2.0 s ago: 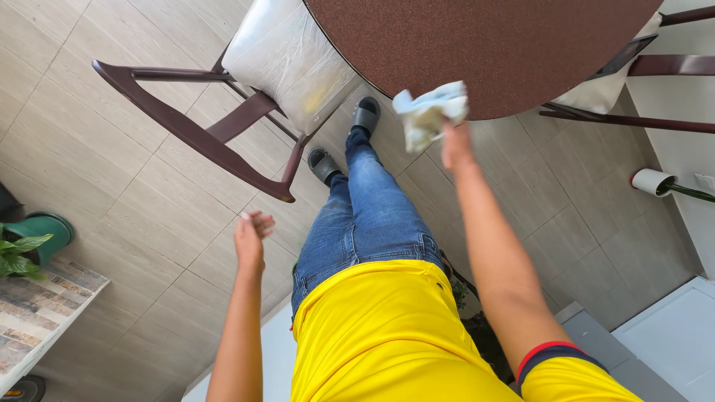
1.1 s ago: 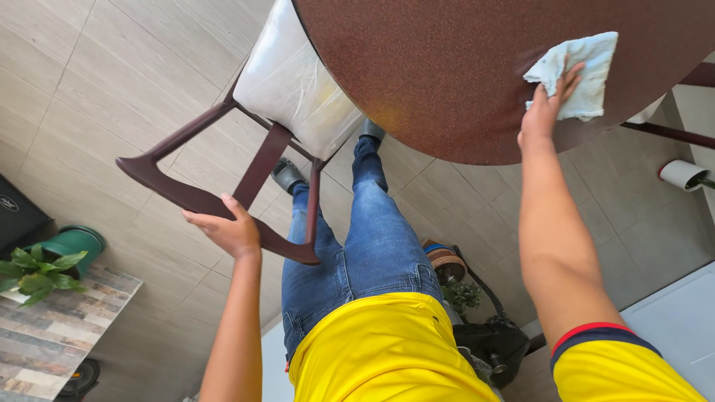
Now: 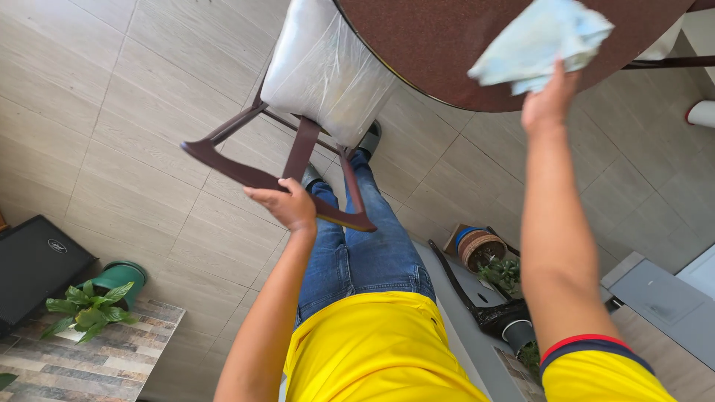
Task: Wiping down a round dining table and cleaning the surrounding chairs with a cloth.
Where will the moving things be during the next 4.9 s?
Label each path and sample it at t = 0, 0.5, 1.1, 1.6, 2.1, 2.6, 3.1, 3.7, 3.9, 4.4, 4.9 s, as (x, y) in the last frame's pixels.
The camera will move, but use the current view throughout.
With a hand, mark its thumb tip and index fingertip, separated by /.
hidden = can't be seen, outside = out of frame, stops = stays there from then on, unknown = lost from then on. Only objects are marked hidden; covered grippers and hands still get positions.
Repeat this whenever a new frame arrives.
pale blue-white cleaning cloth: (544, 42) (629, 19) (333, 89) (642, 25) outside (383, 71) (517, 148) (444, 111) (431, 67) outside (396, 72)
left hand: (282, 180)/(244, 187) (277, 171)/(233, 176) (281, 179)/(238, 183) (274, 186)/(229, 193) (313, 200)/(279, 182) (209, 259)/(202, 258) (211, 226)/(208, 221) (205, 134)/(205, 131) (197, 125)/(196, 122) (118, 108)/(114, 103) (145, 79)/(152, 74)
right hand: (561, 55)/(570, 38) outside (371, 67)/(357, 56) (651, 12)/(647, 5) outside (415, 70)/(406, 64) (529, 152)/(530, 148) (453, 105)/(461, 112) (438, 68)/(449, 82) outside/(425, 7) (417, 82)/(413, 83)

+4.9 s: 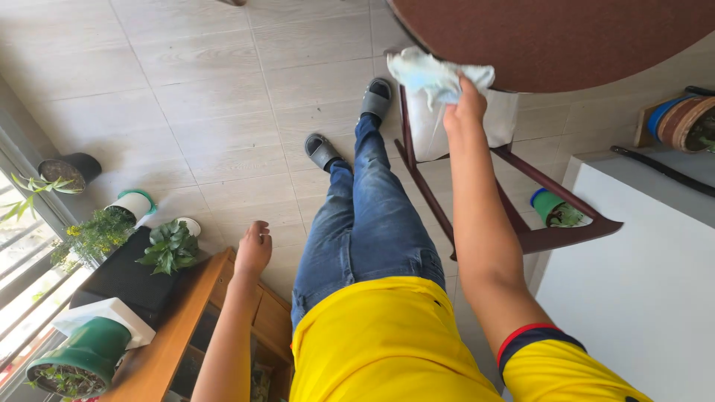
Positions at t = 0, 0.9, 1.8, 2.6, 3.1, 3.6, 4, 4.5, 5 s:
pale blue-white cleaning cloth: (436, 76) (377, 56) (628, 103) (607, 16) (432, 89) (442, 65) (450, 43) (684, 35) outside
left hand: (263, 232)/(266, 224) (262, 213)/(263, 200) (283, 168)/(284, 167) (335, 177)/(335, 175) (327, 182)/(330, 182) (313, 190)/(314, 185) (321, 180)/(320, 171) (315, 183)/(316, 180) (348, 170)/(348, 167)
right hand: (463, 70)/(462, 70) (391, 42)/(396, 50) (615, 107)/(630, 100) (595, 25)/outside (465, 87)/(468, 75) unknown

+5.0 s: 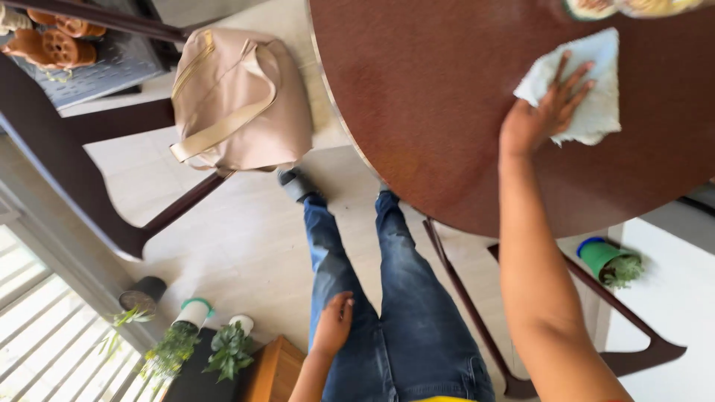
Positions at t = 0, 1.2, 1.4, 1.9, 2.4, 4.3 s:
pale blue-white cleaning cloth: (575, 87) (550, 6) outside outside outside outside
left hand: (350, 301)/(350, 295) (230, 235)/(234, 234) (251, 214)/(254, 215) (261, 180)/(254, 182) outside outside
right hand: (534, 87)/(566, 52) (502, 0)/outside outside outside outside outside

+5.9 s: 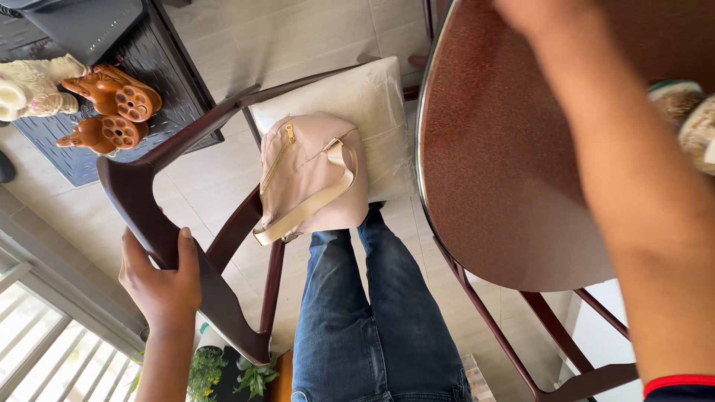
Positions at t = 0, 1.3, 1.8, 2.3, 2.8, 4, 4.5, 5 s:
pale blue-white cleaning cloth: hidden (638, 93) (421, 2) outside outside (408, 28) (649, 102) hidden
left hand: (185, 232)/(153, 218) (180, 228)/(164, 219) (189, 212)/(169, 195) (160, 220)/(135, 209) (181, 214)/(169, 208) (167, 212)/(164, 207) (176, 206)/(163, 203) (191, 221)/(177, 217)

